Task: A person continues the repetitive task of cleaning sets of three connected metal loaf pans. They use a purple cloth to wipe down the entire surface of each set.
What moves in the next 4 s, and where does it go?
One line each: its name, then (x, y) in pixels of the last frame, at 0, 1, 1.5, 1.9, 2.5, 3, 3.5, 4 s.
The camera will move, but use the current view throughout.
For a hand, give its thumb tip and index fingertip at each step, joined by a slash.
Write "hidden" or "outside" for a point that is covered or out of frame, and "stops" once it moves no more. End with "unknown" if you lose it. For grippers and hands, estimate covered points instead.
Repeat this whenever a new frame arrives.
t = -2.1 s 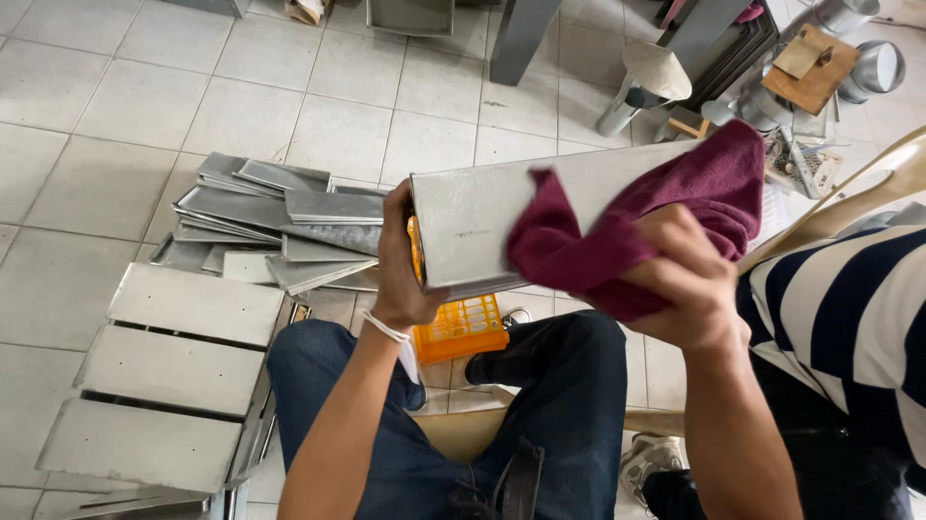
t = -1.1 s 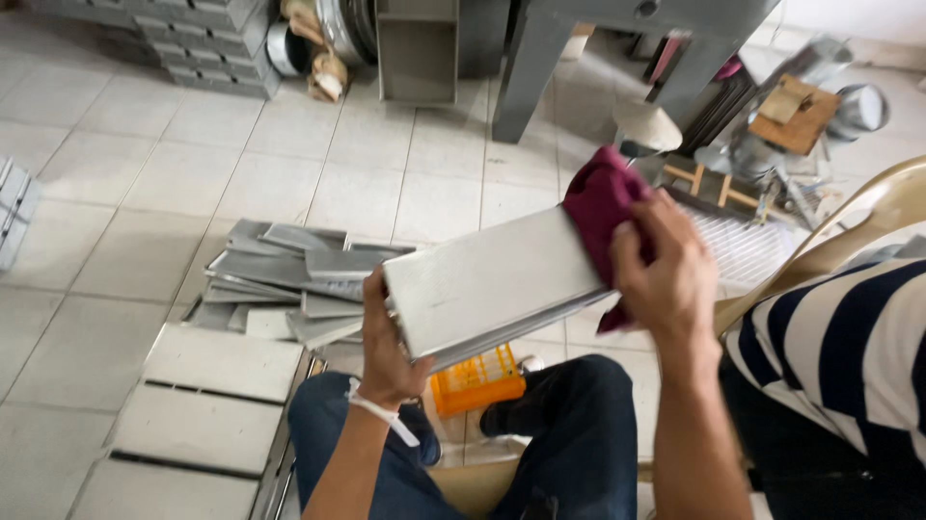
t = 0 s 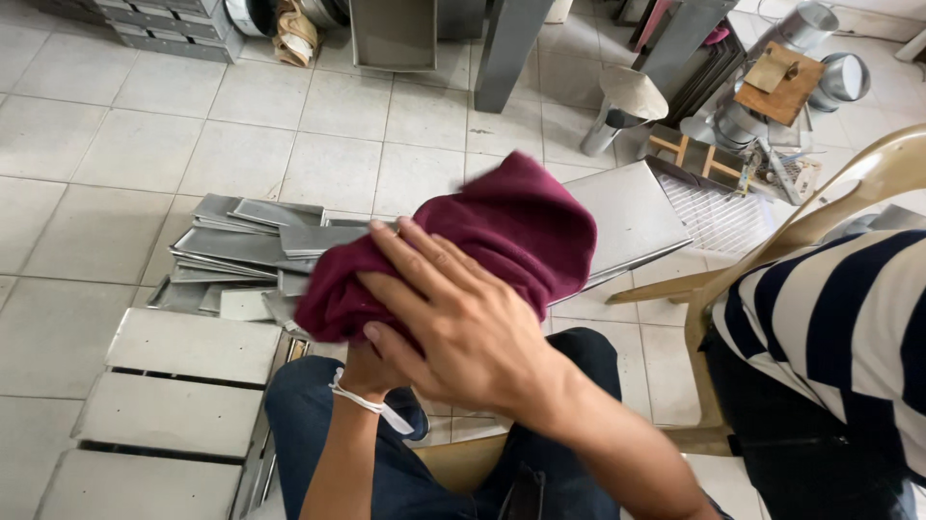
set of three connected metal loaf pans: (506, 260) (446, 252) (504, 217) (498, 258) (533, 253) (521, 265) (509, 273) (517, 266)
purple cloth: (463, 253) (580, 275) (636, 183) (552, 237) (440, 266) (471, 253) (625, 207) (528, 227)
left hand: (422, 323)/(397, 272) (334, 326)/(313, 278) (372, 347)/(290, 295) (421, 339)/(366, 255) (419, 354)/(409, 320) (430, 352)/(400, 279) (432, 359)/(386, 266) (423, 357)/(378, 267)
right hand: (377, 333)/(371, 278) (571, 272)/(601, 233) (592, 237)/(586, 230) (546, 282)/(537, 268) (400, 335)/(404, 294) (412, 326)/(405, 282) (626, 206)/(633, 196) (514, 288)/(509, 263)

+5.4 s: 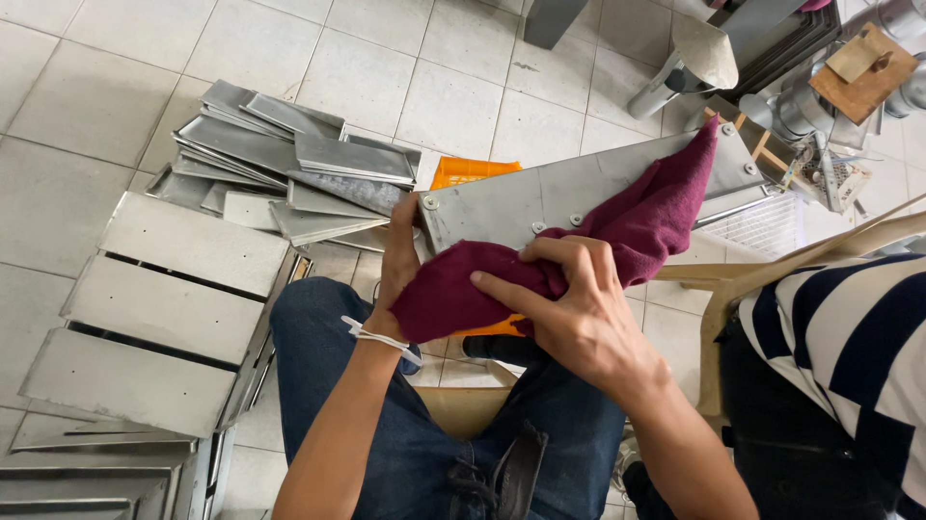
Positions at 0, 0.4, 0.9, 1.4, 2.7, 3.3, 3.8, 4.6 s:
set of three connected metal loaf pans: (579, 205) (575, 211) (589, 207) (584, 212) (588, 216) (522, 234) (537, 234) (550, 269)
purple cloth: (579, 246) (597, 244) (567, 245) (731, 225) (631, 260) (690, 246) (640, 263) hidden
left hand: (458, 255)/(427, 198) (479, 282)/(426, 198) (456, 253)/(437, 198) (467, 298)/(424, 201) (466, 301)/(422, 193) (393, 319)/(358, 205) (400, 317)/(366, 211) (416, 332)/(391, 271)
right hand: (523, 289)/(484, 281) (594, 284)/(543, 255) (487, 315)/(447, 295) (790, 253)/(783, 211) (625, 270)/(591, 258) (726, 256)/(707, 233) (677, 260)/(657, 251) (726, 227)/(704, 218)

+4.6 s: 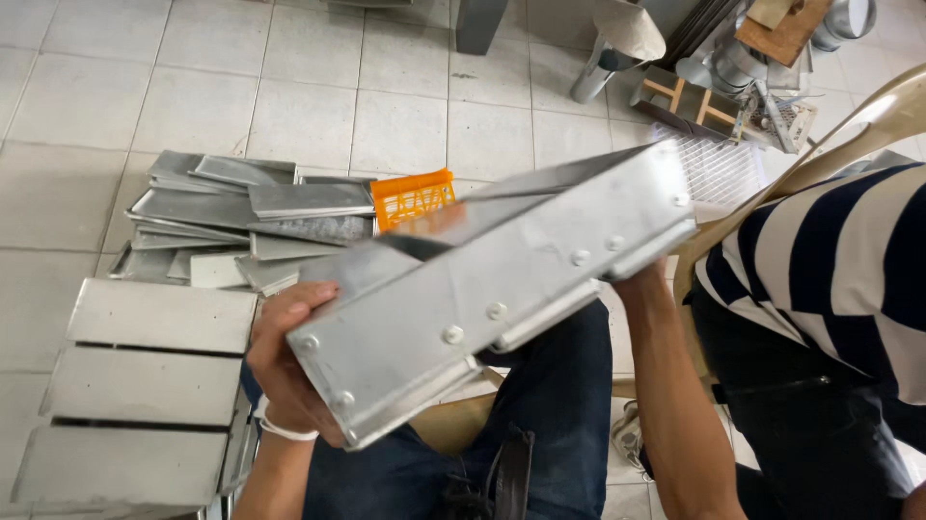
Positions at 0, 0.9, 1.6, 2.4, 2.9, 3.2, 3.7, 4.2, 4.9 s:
set of three connected metal loaf pans: (485, 282) (444, 257) (445, 259) (446, 263) (440, 258) (450, 260) (439, 260) (458, 256) (444, 259)
purple cloth: hidden (647, 220) (452, 225) (394, 178) (321, 261) (359, 330) (320, 230) (363, 327) (331, 253)
left hand: (335, 376)/(308, 321) (378, 364)/(396, 376) (363, 344)/(325, 304) (348, 315)/(329, 290) (325, 312)/(320, 290) (355, 322)/(346, 299) (324, 316)/(328, 295) (363, 323)/(351, 302) (340, 313)/(322, 289)
right hand: (657, 204)/(638, 198) (698, 217)/(683, 199) (429, 272)/(435, 221) (432, 195)/(427, 154) (349, 310)/(328, 279) (381, 384)/(361, 350) (305, 273)/(291, 238) (393, 367)/(397, 300) (358, 295)/(382, 238)

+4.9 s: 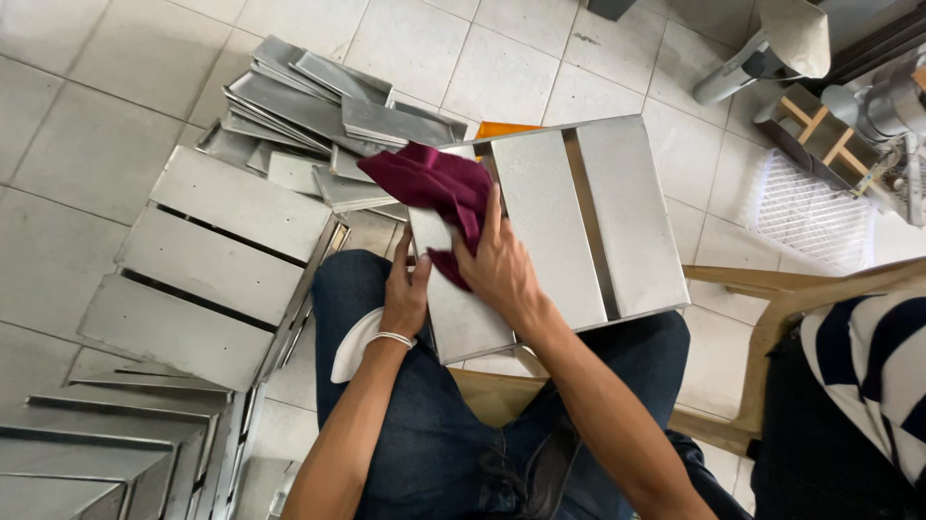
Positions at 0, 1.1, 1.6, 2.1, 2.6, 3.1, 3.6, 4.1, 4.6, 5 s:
purple cloth: (437, 195) (526, 154) (553, 290) (625, 165) (547, 166) (561, 211) (575, 302) (568, 217) (565, 198) (583, 299)
right hand: (452, 246)/(492, 194) (490, 228)/(493, 205) (529, 358)/(534, 337) (627, 189)/(654, 149) (542, 176)/(573, 133) (554, 216)/(573, 172) (574, 316)/(603, 278) (571, 242)/(585, 184) (533, 198)/(563, 137) (558, 298)/(591, 235)

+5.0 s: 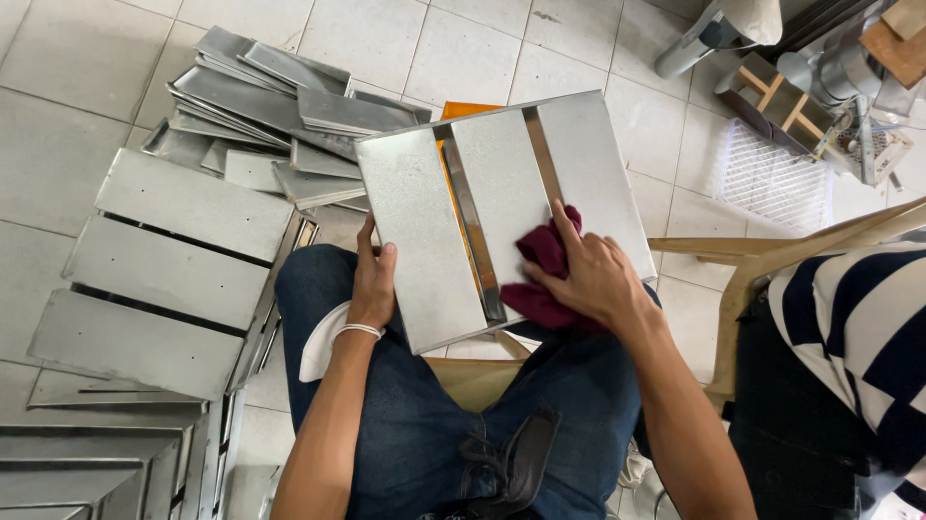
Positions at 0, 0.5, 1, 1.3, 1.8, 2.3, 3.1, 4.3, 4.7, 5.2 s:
purple cloth: (550, 274) (555, 280) (661, 164) (563, 133) (557, 138) (590, 241) (590, 128) (402, 169) (427, 280) (586, 137)
left hand: (395, 250)/(374, 218) (392, 248)/(372, 217) (390, 249)/(375, 219) (390, 251)/(373, 221) (388, 248)/(373, 218) (393, 250)/(373, 218) (391, 252)/(378, 220) (368, 243)/(369, 218) stops
right hand: (524, 275)/(554, 209) (547, 274)/(564, 240) (653, 170)/(688, 144) (549, 167)/(548, 137) (532, 172)/(542, 165) (561, 289)/(579, 274) (599, 122)/(606, 105) (395, 228)/(363, 193) (439, 330)/(404, 301) (586, 154)/(586, 112)

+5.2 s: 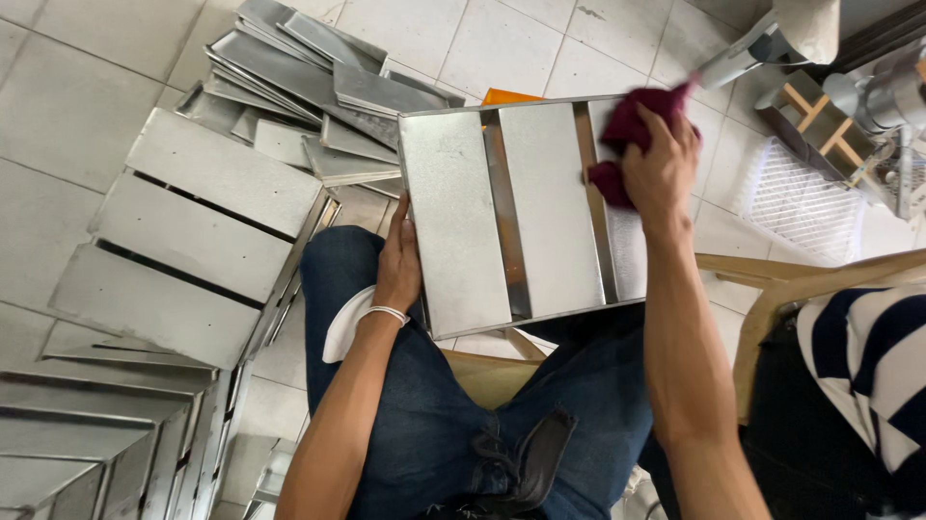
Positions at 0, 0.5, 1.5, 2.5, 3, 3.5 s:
set of three connected metal loaf pans: (547, 214) (548, 209) (616, 153) (638, 184) (602, 165) (605, 184)
purple cloth: (637, 142) (693, 249) (717, 241) (537, 167) (884, 214) (713, 320)
left hand: (407, 226)/(405, 200) (440, 235)/(412, 200) (384, 173)/(418, 141) (431, 132)/(473, 136) (423, 149)/(437, 150) (428, 208)/(435, 265)
right hand: (635, 160)/(640, 116) (689, 225)/(681, 231) (817, 180)/(786, 154) (499, 252)/(476, 212) (889, 231)/(888, 198) (776, 253)/(756, 242)

